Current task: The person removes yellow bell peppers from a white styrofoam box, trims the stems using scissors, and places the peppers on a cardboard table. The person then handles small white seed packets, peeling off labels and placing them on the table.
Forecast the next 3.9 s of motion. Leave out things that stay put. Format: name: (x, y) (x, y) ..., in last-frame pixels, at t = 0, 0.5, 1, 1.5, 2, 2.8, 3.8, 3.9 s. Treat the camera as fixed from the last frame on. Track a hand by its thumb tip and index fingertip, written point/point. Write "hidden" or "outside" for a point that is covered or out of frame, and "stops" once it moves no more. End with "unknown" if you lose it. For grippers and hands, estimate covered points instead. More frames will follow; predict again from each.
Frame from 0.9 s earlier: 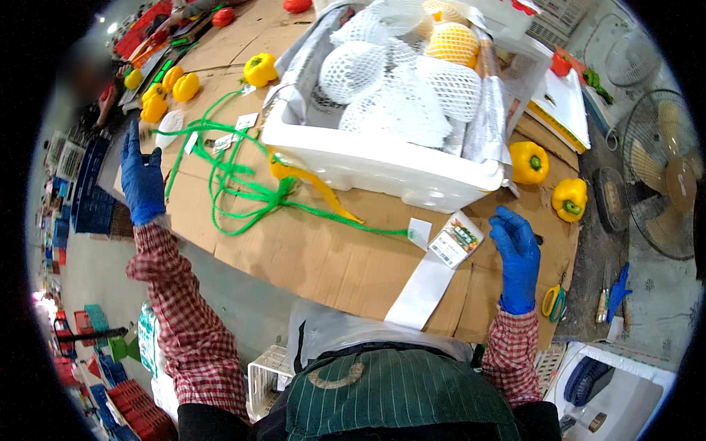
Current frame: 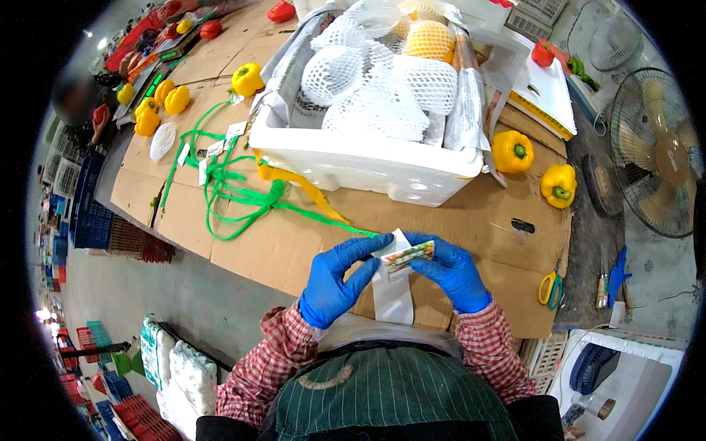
white label backing strip: (393, 289) (380, 301) (386, 323) (389, 326) (390, 328) (366, 283) (386, 268) (386, 267)
printed produce label: (407, 256) (398, 265) (371, 287) (378, 285) (381, 286) (312, 252) hidden hidden
green mesh bag with white tag: (336, 224) (344, 219) (335, 222) (331, 223) (333, 226) (310, 198) (307, 249) (308, 247)
left hand: (375, 265)/(384, 237) (321, 260)/(339, 250) (349, 277)/(358, 251) (358, 283)/(369, 252) (358, 288)/(371, 256) (289, 238)/(303, 224) (361, 272)/(355, 258) (358, 270)/(353, 257)
right hand: (415, 258)/(412, 242) (402, 266)/(396, 250) (376, 273)/(376, 261) (383, 269)/(390, 269) (383, 267)/(392, 271) (377, 284)/(392, 278) (392, 277)/(390, 249) (392, 278)/(390, 249)

